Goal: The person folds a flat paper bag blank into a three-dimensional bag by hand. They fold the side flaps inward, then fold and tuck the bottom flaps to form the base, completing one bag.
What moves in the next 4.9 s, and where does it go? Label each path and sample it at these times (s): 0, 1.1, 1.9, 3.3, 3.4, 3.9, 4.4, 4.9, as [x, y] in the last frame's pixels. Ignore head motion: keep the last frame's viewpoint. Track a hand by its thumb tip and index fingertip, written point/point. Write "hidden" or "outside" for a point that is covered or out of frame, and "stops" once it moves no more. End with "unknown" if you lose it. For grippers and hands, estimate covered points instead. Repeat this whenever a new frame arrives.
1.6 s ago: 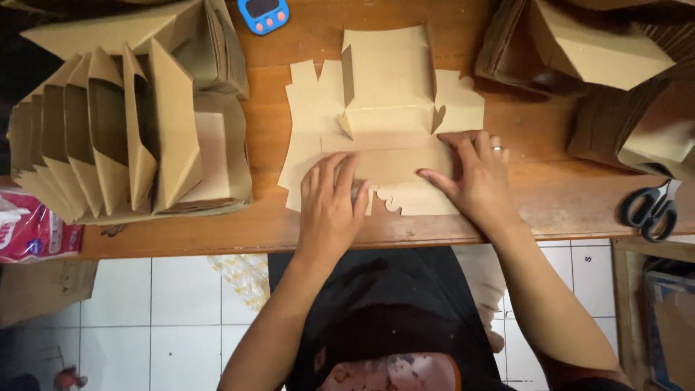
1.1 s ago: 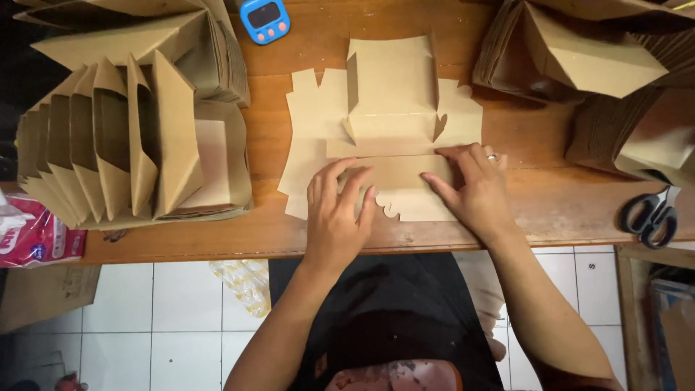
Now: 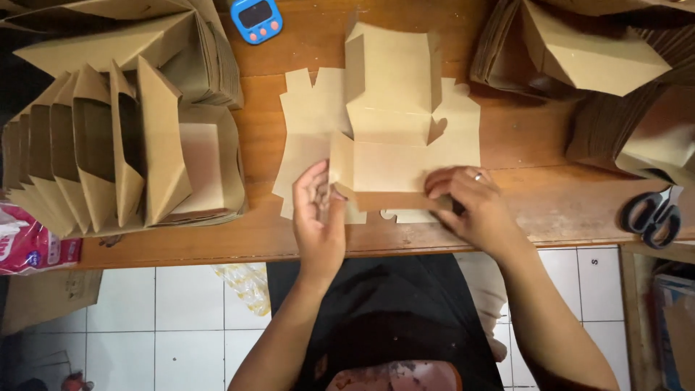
brown kraft paper box blank: [393, 128] [390, 137] [403, 153] [409, 134] stops
left hand: [337, 194]/[319, 164] [341, 195]/[343, 166] [347, 195]/[352, 189] [377, 163]/[368, 143] [383, 165]/[375, 140] [366, 142]/[344, 122] [378, 157]/[353, 117] [401, 172]/[381, 132]
right hand: [423, 206]/[428, 194] [420, 189]/[418, 158] [467, 206]/[440, 183] [440, 165]/[474, 130] [439, 164]/[473, 127] [436, 169]/[476, 124] [434, 171]/[480, 118] [435, 172]/[475, 118]

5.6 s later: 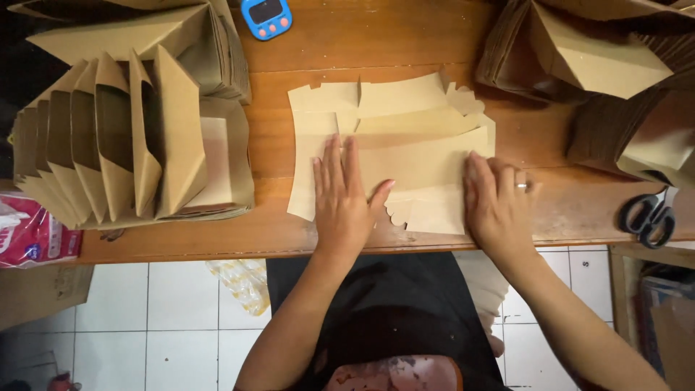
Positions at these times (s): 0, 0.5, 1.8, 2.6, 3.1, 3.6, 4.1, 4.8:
brown kraft paper box blank: [410, 139] [414, 137] [393, 165] [408, 181] [403, 184] [400, 175] [412, 131] [401, 120]
left hand: [395, 183]/[352, 139] [376, 183]/[359, 141] [331, 192]/[351, 174] [349, 185]/[359, 182] [362, 232]/[355, 180] [357, 215]/[361, 178] [372, 174]/[351, 173] [387, 175]/[389, 165]
right hand: [467, 179]/[473, 152] [484, 168]/[510, 132] [470, 169]/[461, 154] [464, 187]/[456, 163] [454, 198]/[452, 176] [450, 200]/[439, 181] [446, 168]/[461, 158] [435, 161]/[500, 107]

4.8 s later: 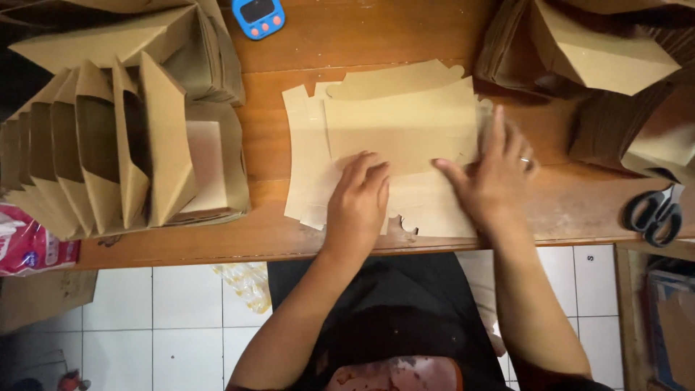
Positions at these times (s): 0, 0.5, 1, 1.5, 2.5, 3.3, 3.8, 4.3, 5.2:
brown kraft paper box blank: [400, 122] [395, 125] [398, 129] [406, 152] [407, 197] [406, 197] [405, 199] [407, 201] [405, 213]
left hand: [386, 178]/[387, 168] [376, 179]/[350, 143] [363, 172]/[325, 134] [326, 179]/[308, 136] [348, 183]/[319, 149] [353, 143]/[344, 116] [342, 138]/[374, 82] [381, 167]/[379, 145] [379, 177]/[354, 139]
right hand: [435, 163]/[501, 106] [447, 163]/[469, 134] [441, 164]/[457, 136] [454, 195]/[466, 189] [467, 171]/[496, 126] [437, 134]/[447, 99] [446, 133]/[442, 122] [421, 167]/[416, 137] [467, 146]/[501, 104]

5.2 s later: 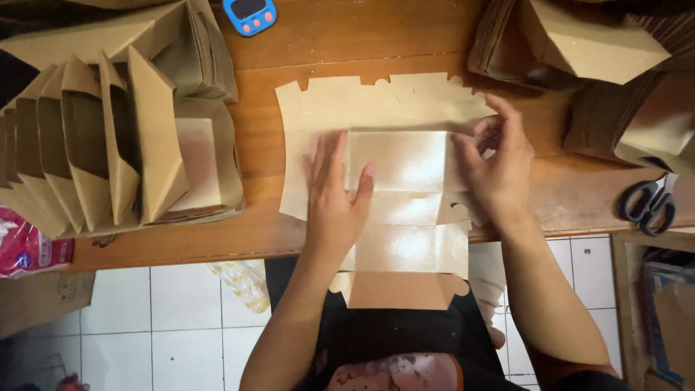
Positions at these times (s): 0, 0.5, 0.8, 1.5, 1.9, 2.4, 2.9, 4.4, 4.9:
brown kraft paper box blank: [400, 206] [406, 190] [398, 142] [391, 141] [405, 140] [405, 138] [353, 151] [354, 143] [359, 139]
left hand: [372, 171]/[346, 133] [373, 166]/[358, 128] [392, 181]/[376, 151] [405, 231]/[395, 201] [387, 208]/[394, 200] [393, 209]/[389, 193] [366, 194]/[366, 199] stops
right hand: [460, 139]/[493, 95] [486, 117]/[494, 106] [516, 114]/[528, 109] [473, 170]/[492, 157] [438, 197]/[449, 186] [414, 196]/[428, 171] [399, 226]/[382, 210] [387, 215]/[377, 202] [393, 215]/[381, 202]

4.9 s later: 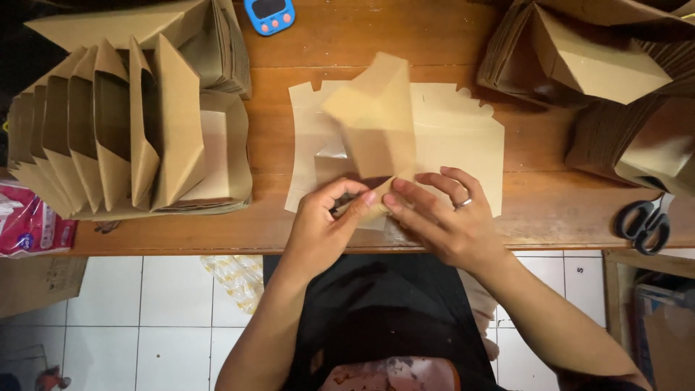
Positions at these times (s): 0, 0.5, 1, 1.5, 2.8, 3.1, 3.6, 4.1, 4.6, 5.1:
brown kraft paper box blank: [371, 141] [377, 143] [377, 141] [388, 151] [342, 152] [339, 163] [363, 154] [366, 154] [363, 179] [368, 163]
left hand: [374, 196]/[376, 198] [375, 194]/[377, 195] [385, 200]/[383, 195] [383, 198]/[385, 191] [385, 188]/[389, 177] [372, 183]/[347, 155] [399, 199]/[401, 183] [406, 206]/[404, 190] [416, 217]/[408, 197] [423, 206]/[410, 184]
right hand: [399, 217]/[388, 204] [400, 216]/[391, 197] [401, 220]/[390, 201] [404, 222]/[397, 199] [378, 233]/[388, 176] [420, 218]/[407, 192] [417, 205]/[428, 199] [422, 191]/[449, 180] [433, 207]/[438, 202] [425, 198]/[431, 188]

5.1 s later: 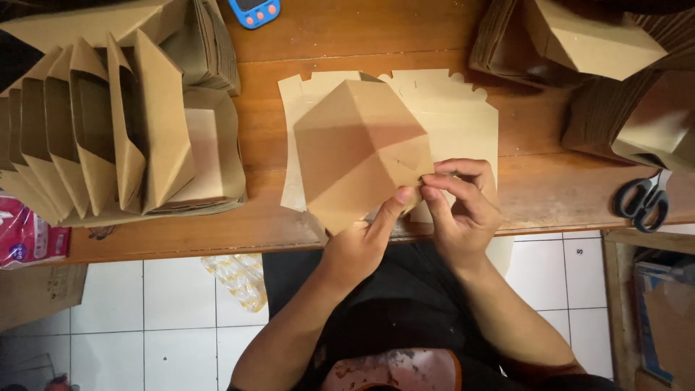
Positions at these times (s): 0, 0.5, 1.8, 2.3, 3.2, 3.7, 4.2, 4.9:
brown kraft paper box blank: [362, 154] [364, 147] [361, 153] [365, 159] [372, 167] [369, 164] [376, 163] [360, 171]
left hand: [419, 195]/[405, 173] [412, 180]/[413, 167] [413, 175]/[405, 191] [407, 217]/[405, 194] [419, 209]/[415, 192] [425, 216]/[416, 191] [439, 224]/[414, 216] [419, 203]/[410, 197]
right hand: [421, 187]/[426, 176] [418, 191]/[434, 181] [409, 194]/[433, 169] [431, 182]/[439, 178] [406, 207]/[420, 167] [398, 223]/[407, 166] [426, 193]/[436, 195] [450, 182]/[451, 181]

